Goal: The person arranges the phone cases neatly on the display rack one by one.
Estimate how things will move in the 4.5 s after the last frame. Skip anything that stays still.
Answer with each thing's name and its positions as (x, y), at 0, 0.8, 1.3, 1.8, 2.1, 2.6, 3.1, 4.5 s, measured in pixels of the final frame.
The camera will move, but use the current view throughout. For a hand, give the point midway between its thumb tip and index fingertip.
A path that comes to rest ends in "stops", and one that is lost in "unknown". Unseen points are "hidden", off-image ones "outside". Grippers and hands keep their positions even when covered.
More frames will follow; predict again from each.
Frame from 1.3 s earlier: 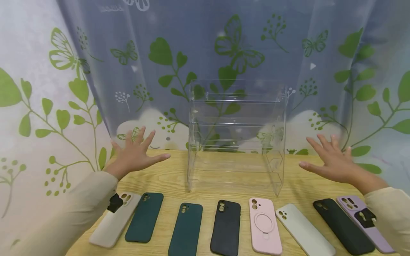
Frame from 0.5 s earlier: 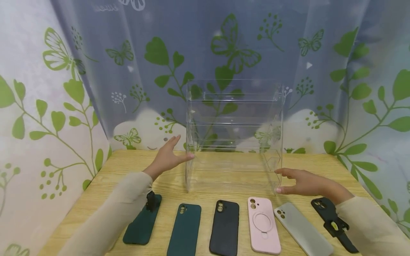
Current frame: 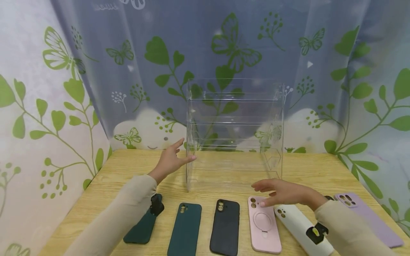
black phone case with two lens holes: (226, 228) (225, 227) (225, 226) (225, 223) (225, 211) (227, 201) (225, 201) (227, 94)
right hand: (252, 190) (225, 204) (226, 206) (226, 196) (226, 184) (225, 179) (231, 183) (238, 81)

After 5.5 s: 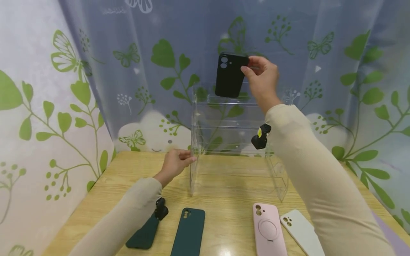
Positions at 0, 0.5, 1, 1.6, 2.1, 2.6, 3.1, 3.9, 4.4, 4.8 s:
black phone case with two lens holes: (231, 75) (228, 77) (225, 79) (224, 81) (223, 81) (221, 77) stops
right hand: (240, 67) (237, 69) (235, 69) (233, 72) (228, 73) (220, 80) unknown

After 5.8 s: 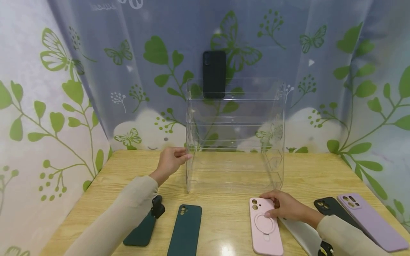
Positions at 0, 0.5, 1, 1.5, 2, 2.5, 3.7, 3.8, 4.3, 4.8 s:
pink phone case with ring stand: (266, 226) (266, 225) (264, 221) (255, 208) (255, 208) (255, 208) (261, 83) (261, 78) (258, 67) (254, 66)
right hand: (258, 201) (261, 199) (260, 185) (259, 179) (261, 189) (259, 194) (269, 81) (269, 75) (265, 65) (261, 64)

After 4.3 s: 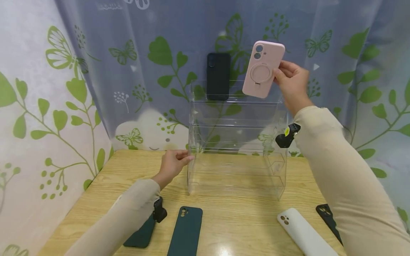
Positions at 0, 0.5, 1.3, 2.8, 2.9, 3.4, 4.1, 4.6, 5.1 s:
pink phone case with ring stand: (263, 70) (259, 69) (251, 77) (247, 76) stops
right hand: (270, 68) (266, 67) (259, 74) (244, 80) (243, 82) (244, 86) (272, 157) (289, 198) (284, 211)

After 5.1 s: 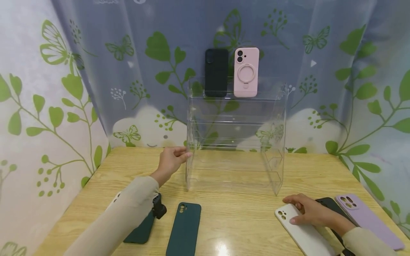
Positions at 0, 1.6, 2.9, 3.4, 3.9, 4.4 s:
white phone case: (305, 232) (274, 172) (225, 97) (224, 92) (220, 99) (219, 98)
right hand: (282, 206) (271, 145) (232, 79) (230, 76) (226, 82) (225, 98)

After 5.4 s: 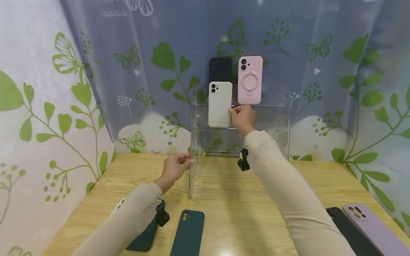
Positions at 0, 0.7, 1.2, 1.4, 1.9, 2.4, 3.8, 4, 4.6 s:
black phone case with three lens holes: (352, 233) (352, 233) (352, 233) (352, 233) (352, 233) (357, 238) (304, 151) (290, 139) (265, 112)
right hand: (229, 111) (249, 121) (299, 165) (315, 185) (321, 205) (318, 209) (288, 128) (278, 114) (264, 91)

